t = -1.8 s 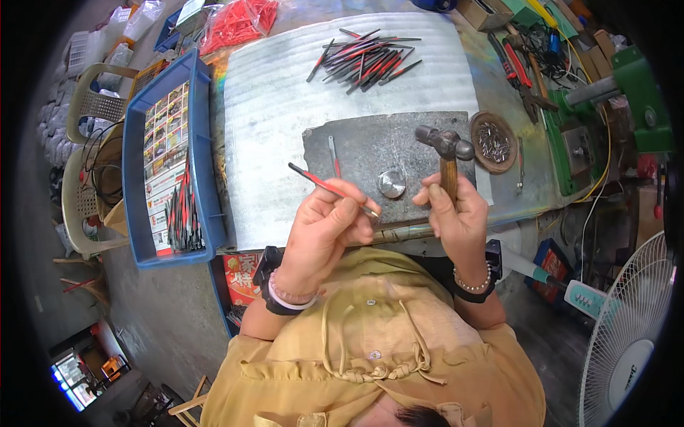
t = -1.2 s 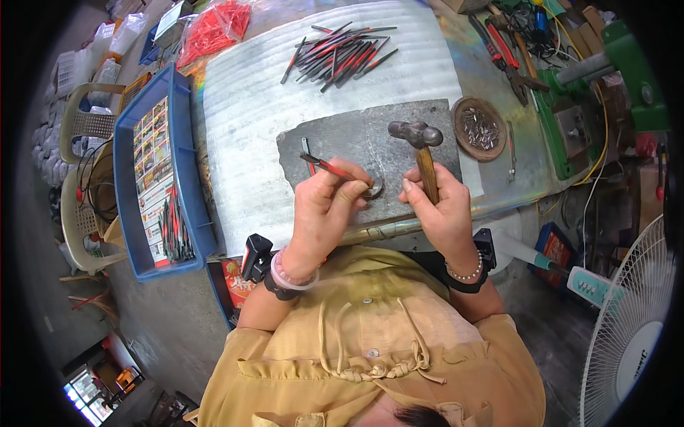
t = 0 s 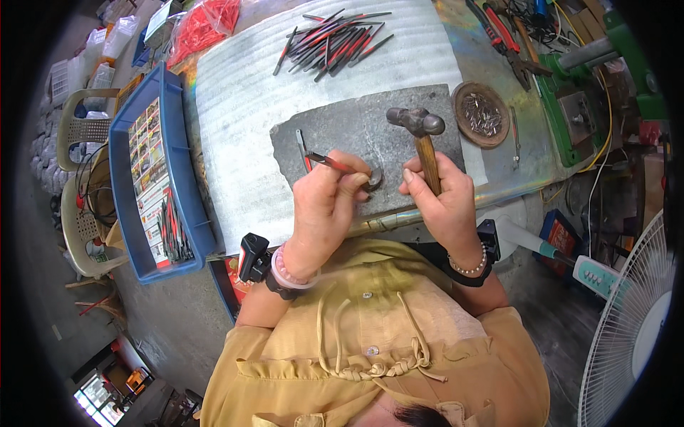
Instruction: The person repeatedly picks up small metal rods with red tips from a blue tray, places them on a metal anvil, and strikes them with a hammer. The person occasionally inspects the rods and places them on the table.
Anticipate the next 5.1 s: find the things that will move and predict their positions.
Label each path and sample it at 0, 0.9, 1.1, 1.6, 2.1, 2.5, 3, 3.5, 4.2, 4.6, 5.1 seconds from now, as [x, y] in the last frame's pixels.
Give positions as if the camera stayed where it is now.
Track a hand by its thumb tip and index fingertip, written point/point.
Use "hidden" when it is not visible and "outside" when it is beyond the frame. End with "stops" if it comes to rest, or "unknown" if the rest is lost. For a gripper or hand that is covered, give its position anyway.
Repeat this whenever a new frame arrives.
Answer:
ball-peen hammer with wooden handle: [422, 141] [399, 172] [451, 190] [440, 205] [597, 384] [563, 308] [435, 188] [383, 178] [434, 143] [422, 148] [422, 150]
black and red metal rod: [336, 165] [381, 196] [380, 186] [379, 182] [381, 183] [379, 185] [287, 191] [285, 213] [298, 167] stops
black and red metal rod: [285, 51] [285, 51] [285, 51] [285, 51] [285, 51] [285, 51] [285, 51] [285, 51] [285, 51] [285, 51] [252, 54]
left hand: [359, 172]/[363, 172] [372, 194]/[380, 182] [374, 189]/[377, 181] [369, 189]/[377, 179] [368, 188]/[377, 179] [368, 189]/[375, 179] [312, 180]/[334, 188] [320, 210]/[339, 207] [315, 186]/[296, 161] [277, 75]/[266, 70] [250, 91]/[241, 96]
right hand: [407, 172]/[411, 168] [399, 215]/[399, 180] [460, 250]/[464, 196] [455, 264]/[457, 209] [461, 282]/[462, 239] [458, 274]/[455, 230] [412, 241]/[408, 216] [369, 233]/[367, 232] [421, 173]/[420, 169] [416, 176]/[415, 174] [417, 177]/[417, 175]

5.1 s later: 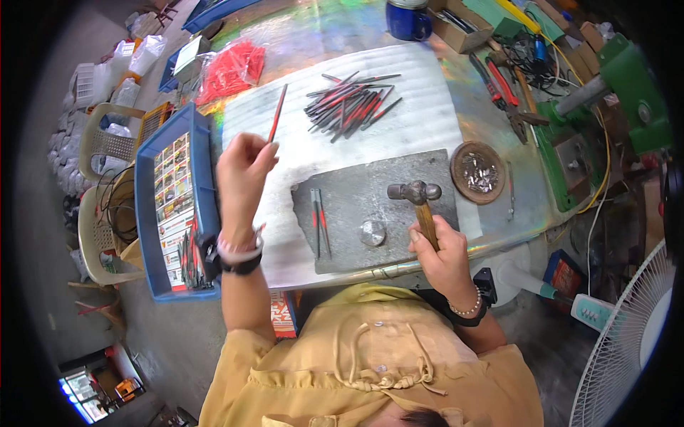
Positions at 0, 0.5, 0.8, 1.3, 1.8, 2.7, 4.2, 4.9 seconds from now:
ball-peen hammer with wooden handle: [421, 209] [494, 154] [481, 150] [521, 143] [411, 241] [432, 221] [420, 204] [424, 222]
black and red metal rod: [277, 115] [366, 269] [361, 262] [356, 254] [342, 250] [298, 258] [355, 229] [379, 248]
left hand: [274, 148]/[266, 151] [350, 283]/[353, 277] [367, 273]/[374, 266] [370, 260]/[373, 253] [350, 261]/[365, 250] [311, 260]/[318, 253] [367, 234]/[370, 234] [367, 245]/[378, 235]
right hand: [415, 233]/[416, 231] [490, 176]/[497, 173] [482, 171]/[490, 169] [500, 170]/[499, 171] [391, 287]/[387, 273] [411, 251]/[403, 243] [411, 231]/[409, 224] [401, 251]/[403, 234]

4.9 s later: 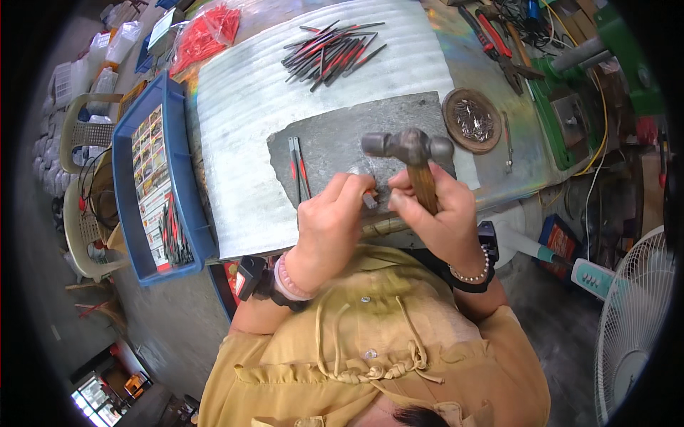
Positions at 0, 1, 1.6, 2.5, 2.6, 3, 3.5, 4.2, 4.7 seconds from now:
ball-peen hammer with wooden handle: [417, 167] [429, 209] [421, 218] [383, 173] [386, 173] [431, 151] [421, 153] [416, 156] [409, 163]
black and red metal rod: [368, 199] [375, 187] [378, 189] [293, 192] [298, 192] [276, 176] [306, 163] [313, 163] [313, 163]
left hand: [354, 197]/[365, 185] [362, 198]/[371, 184] [364, 195]/[371, 187] [321, 203]/[339, 199] [323, 202]/[341, 198] [303, 205]/[302, 184] [317, 197]/[302, 160] [271, 67]/[273, 57] [281, 51]/[282, 53]
right hand: [392, 200]/[394, 181] [445, 259]/[436, 205] [450, 280]/[447, 222] [367, 224]/[370, 225] [372, 223]/[376, 225] [411, 185]/[409, 184] [404, 182]/[404, 182] [402, 187]/[401, 186] [399, 191]/[398, 190]

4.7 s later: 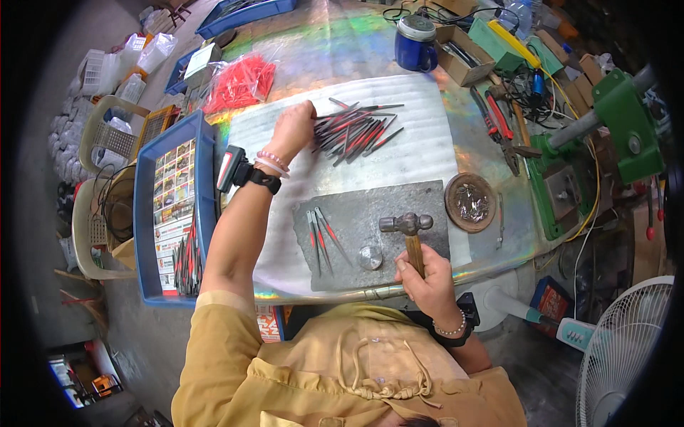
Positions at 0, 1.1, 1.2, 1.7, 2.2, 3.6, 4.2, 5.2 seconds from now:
ball-peen hammer with wooden handle: [411, 240] [494, 217] [499, 207] [482, 183] [512, 178] [408, 270] [419, 236] [415, 236]
black and red metal rod: [323, 116] [337, 288] [342, 288] [338, 286] [333, 284] [336, 279] [337, 243] [351, 249]
left hand: [309, 118]/[310, 119] [319, 298]/[327, 293] [326, 300]/[335, 296] [347, 295]/[357, 287] [347, 303]/[351, 295] [339, 279]/[354, 278] [355, 253]/[358, 251] [361, 253]/[366, 253]
right hand: [401, 263]/[400, 262] [480, 236]/[479, 230] [487, 224]/[488, 216] [479, 201]/[485, 201] [493, 201]/[492, 200] [382, 291]/[383, 281] [409, 257]/[408, 251] [406, 260]/[407, 254]

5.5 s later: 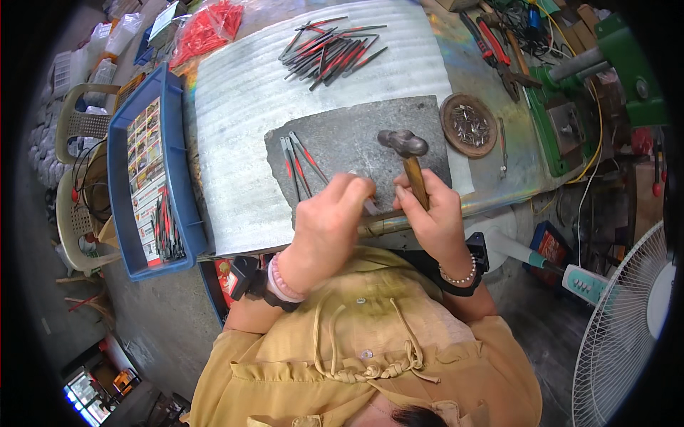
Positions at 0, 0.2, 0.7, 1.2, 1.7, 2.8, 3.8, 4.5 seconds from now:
ball-peen hammer with wooden handle: [410, 161] [428, 198] [425, 194] [425, 219] [482, 254] [409, 165] stops
black and red metal rod: [369, 206] [376, 205] [372, 200] [372, 196] hidden [284, 192] [338, 231] [315, 239]
black and red compass leg with screw: [502, 147] [502, 147] [502, 147] [502, 147] [502, 147] [502, 147] [363, 253] [340, 233]
left hand: [353, 200]/[368, 188] [354, 205]/[369, 192] [362, 202]/[371, 187] [361, 201]/[369, 191] [356, 204]/[373, 192] [287, 187]/[308, 185] [336, 243]/[345, 227] [321, 252]/[323, 243]
right hand: [399, 189]/[398, 183] [386, 226]/[388, 199] [427, 238]/[431, 191] [436, 261]/[432, 206] [471, 300]/[470, 271] [507, 155]/[513, 144] [368, 247]/[369, 236] [323, 246]/[328, 234]

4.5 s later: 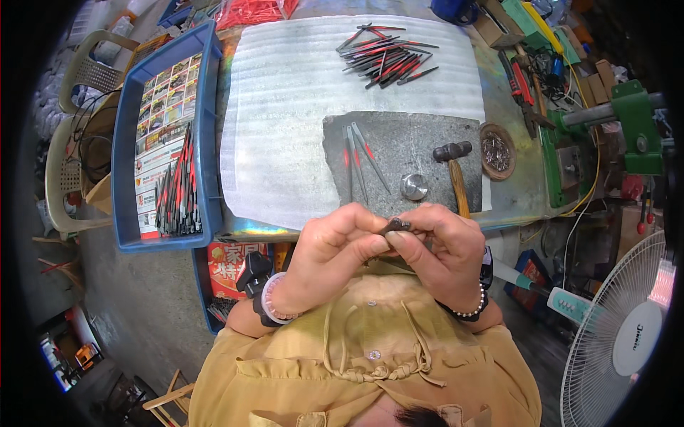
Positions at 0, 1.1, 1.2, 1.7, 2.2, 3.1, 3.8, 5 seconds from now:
black and red metal rod: [347, 160] [347, 160] [347, 160] [347, 160] [347, 160] [347, 160] [347, 160] [362, 245]
black and red metal rod: [389, 227] [370, 264] [368, 265] [367, 268] [368, 268] [308, 193] [254, 172] [254, 172]
black and red compass leg with screw: [403, 226] [387, 242] [385, 244] [382, 252] [379, 253] [387, 238] hidden [371, 253]
left hand: [383, 242]/[384, 234] [383, 210]/[397, 223] [381, 210]/[390, 224] [380, 217]/[389, 231] [370, 219]/[382, 232] [318, 180]/[318, 180] [336, 164]/[322, 148] [362, 251]/[364, 232]
right hand: [393, 236]/[399, 224] [391, 186]/[404, 201] [389, 188]/[402, 202] [388, 196]/[399, 210] [377, 198]/[385, 211] [403, 189]/[401, 201] unknown

